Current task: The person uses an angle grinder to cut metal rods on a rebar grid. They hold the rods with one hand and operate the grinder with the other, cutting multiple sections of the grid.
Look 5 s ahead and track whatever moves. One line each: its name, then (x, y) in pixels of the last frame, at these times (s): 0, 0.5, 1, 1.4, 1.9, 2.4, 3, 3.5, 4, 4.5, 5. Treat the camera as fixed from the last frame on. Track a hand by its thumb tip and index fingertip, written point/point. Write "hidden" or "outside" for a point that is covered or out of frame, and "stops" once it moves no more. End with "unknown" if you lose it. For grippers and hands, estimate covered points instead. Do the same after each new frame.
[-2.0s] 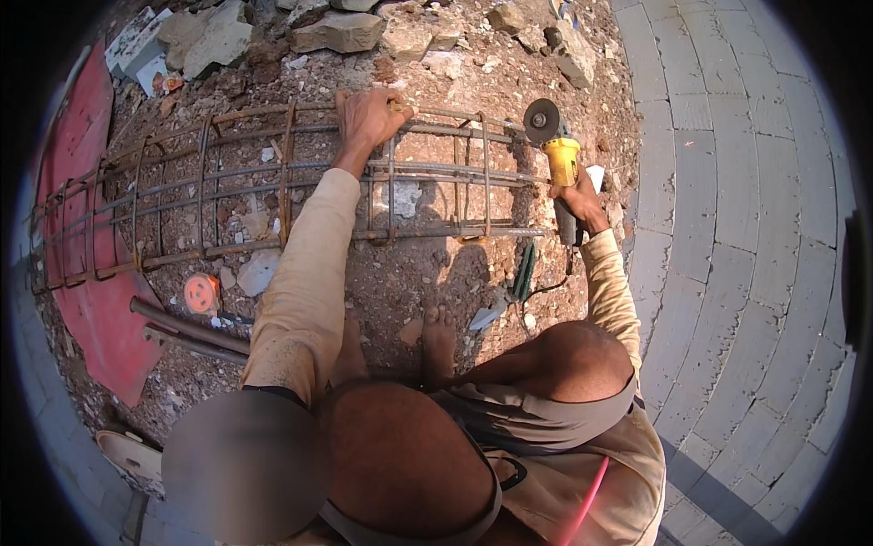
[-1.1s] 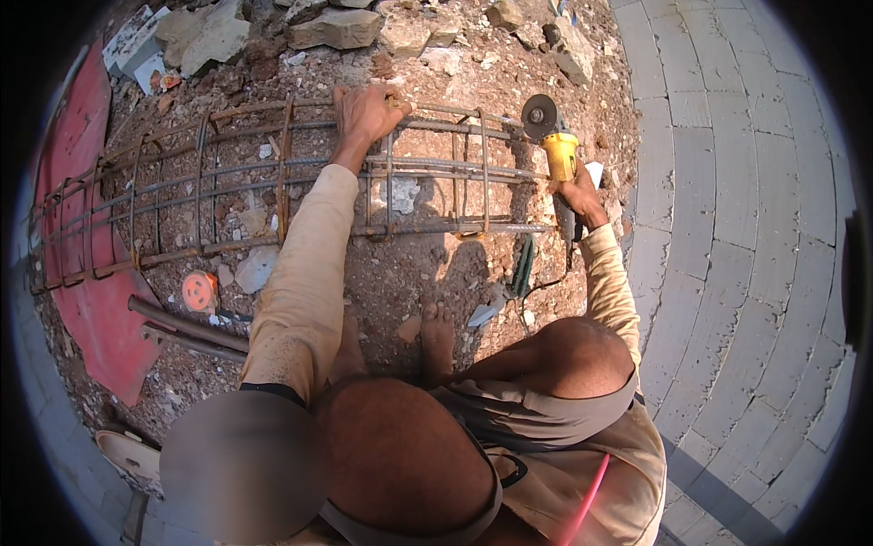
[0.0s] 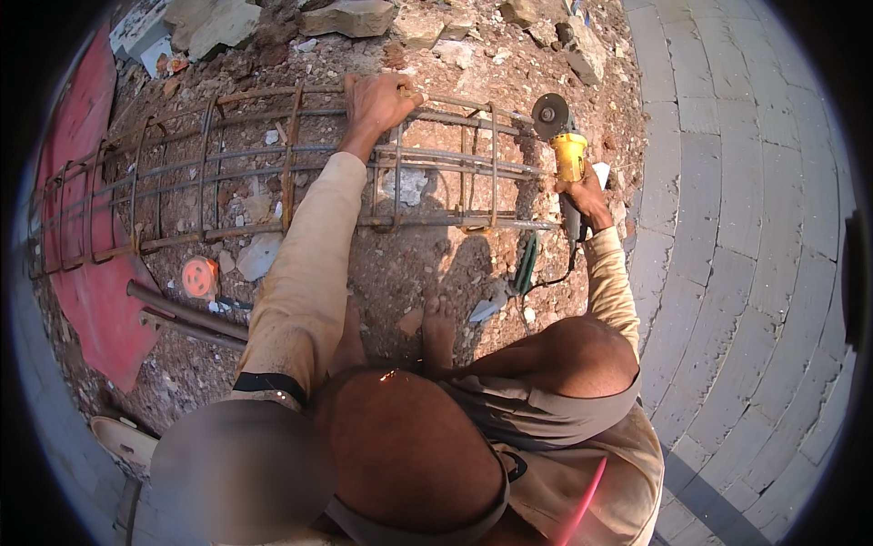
yellow angle grinder: (569, 156) (572, 156) (568, 156) (570, 155) (571, 158) (584, 205) (562, 205) (562, 204) (563, 207) (560, 209) (578, 213)
left hand: (422, 101)/(408, 93) (424, 100)/(411, 92) (423, 100)/(408, 92) (425, 100)/(409, 88) (423, 99)/(407, 92) (412, 100)/(398, 96) (398, 96)/(388, 92) (389, 90)/(379, 83) (393, 91)/(380, 84) (440, 141)/(433, 115) (452, 160)/(442, 153)
right hand: (558, 184)/(564, 162) (559, 184)/(566, 161) (556, 185)/(564, 160) (558, 184)/(565, 162) (560, 188)/(567, 165) (569, 237)/(586, 202) (544, 233)/(575, 207) (542, 237)/(563, 208) (545, 234)/(565, 207) (546, 239)/(568, 208) (559, 242)/(574, 212)

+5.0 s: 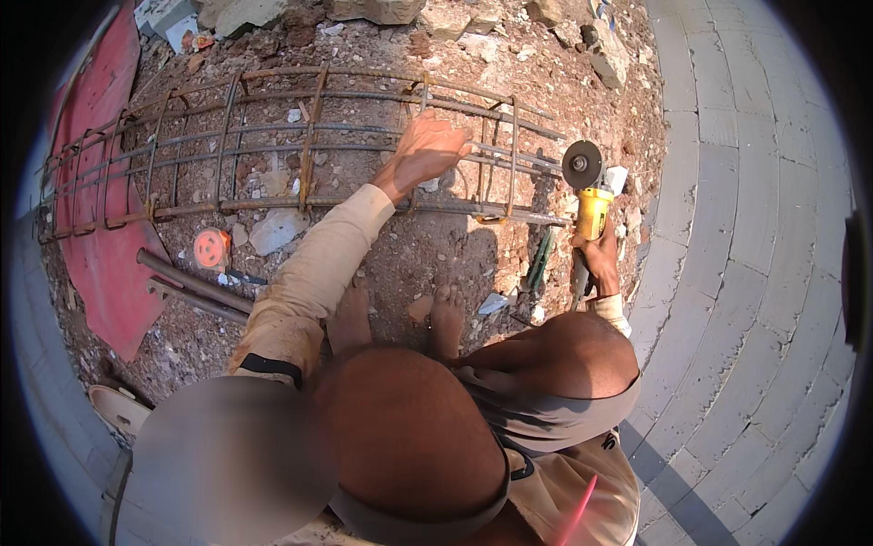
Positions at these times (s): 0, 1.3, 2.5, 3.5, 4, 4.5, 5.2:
yellow angle grinder: (593, 212) (596, 212) (593, 215) (593, 215) (593, 218) (594, 237) (577, 260)
left hand: (471, 149)/(461, 142) (471, 150)/(469, 141) (467, 149)/(464, 136) (469, 149)/(462, 141) (471, 148)/(466, 137) (465, 151)/(460, 135) (463, 206)/(448, 199)
right hand: (573, 239)/(589, 210) (578, 238)/(593, 212) (574, 243)/(591, 215) (573, 245)/(589, 217) (574, 246)/(590, 218) (570, 262)/(590, 234) (556, 289)/(590, 257)

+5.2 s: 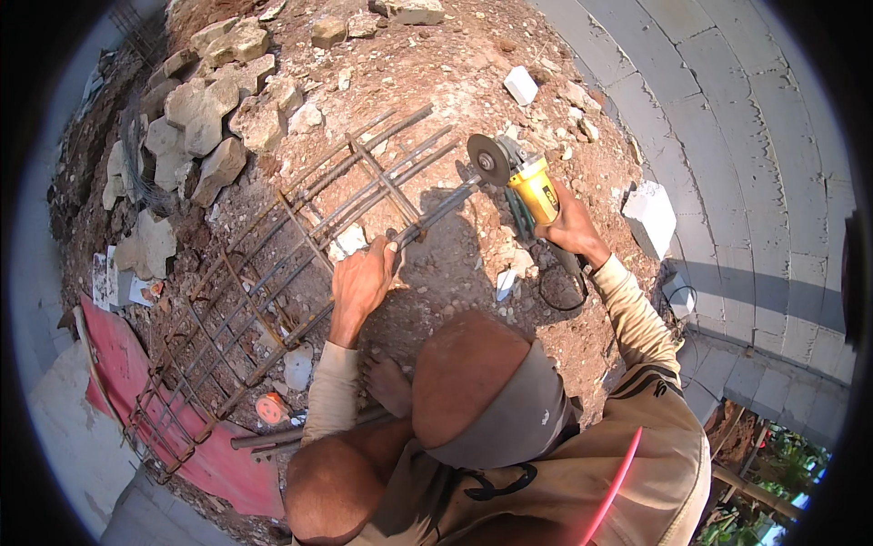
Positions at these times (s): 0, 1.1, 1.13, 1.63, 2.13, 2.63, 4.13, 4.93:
yellow angle grinder: (533, 190) (548, 201) (550, 200) (553, 203) (548, 204) (546, 202) (551, 206) (553, 202)
left hand: (392, 246)/(381, 249) (405, 248)/(390, 251) (406, 248)/(392, 251) (408, 242)/(397, 240) (404, 244)/(390, 249) (403, 245)/(388, 250) (406, 245)/(390, 245) (409, 243)/(398, 244)
right hand: (538, 231)/(544, 176) (547, 238)/(548, 188) (549, 238)/(549, 189) (554, 238)/(554, 195) (549, 240)/(549, 191) (550, 240)/(548, 190) (553, 241)/(553, 197) (553, 234)/(552, 193)

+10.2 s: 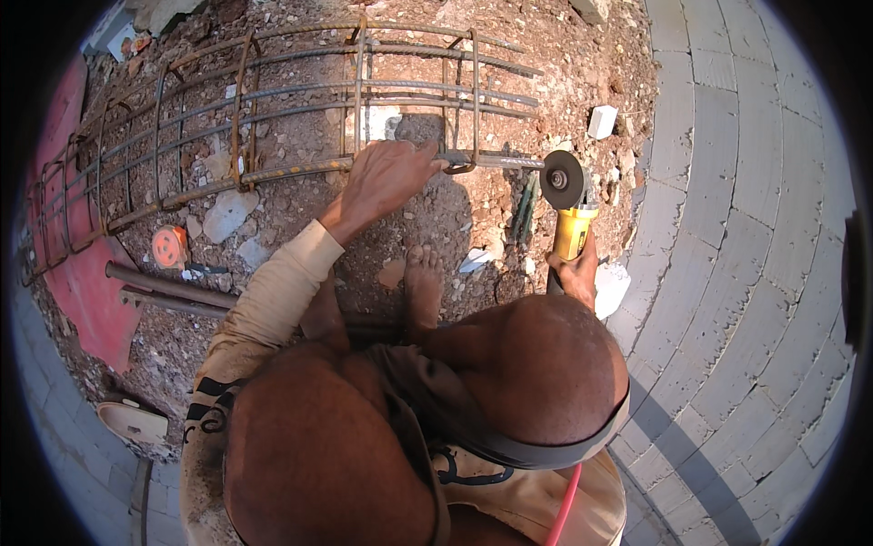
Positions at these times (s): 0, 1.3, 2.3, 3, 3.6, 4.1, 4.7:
yellow angle grinder: (573, 229) (574, 224) (574, 224) (574, 227) (571, 230) (551, 232) (529, 212)
left hand: (435, 167)/(422, 157) (443, 166)/(426, 155) (440, 165)/(424, 155) (439, 165)/(421, 159) (440, 165)/(422, 155) (434, 163)/(419, 153) (416, 157)/(400, 146)
right hand: (552, 254)/(574, 222) (553, 250)/(575, 221) (554, 250)/(575, 219) (553, 251)/(574, 222) (550, 256)/(571, 225) (535, 257)/(557, 226) (513, 244)/(543, 213)

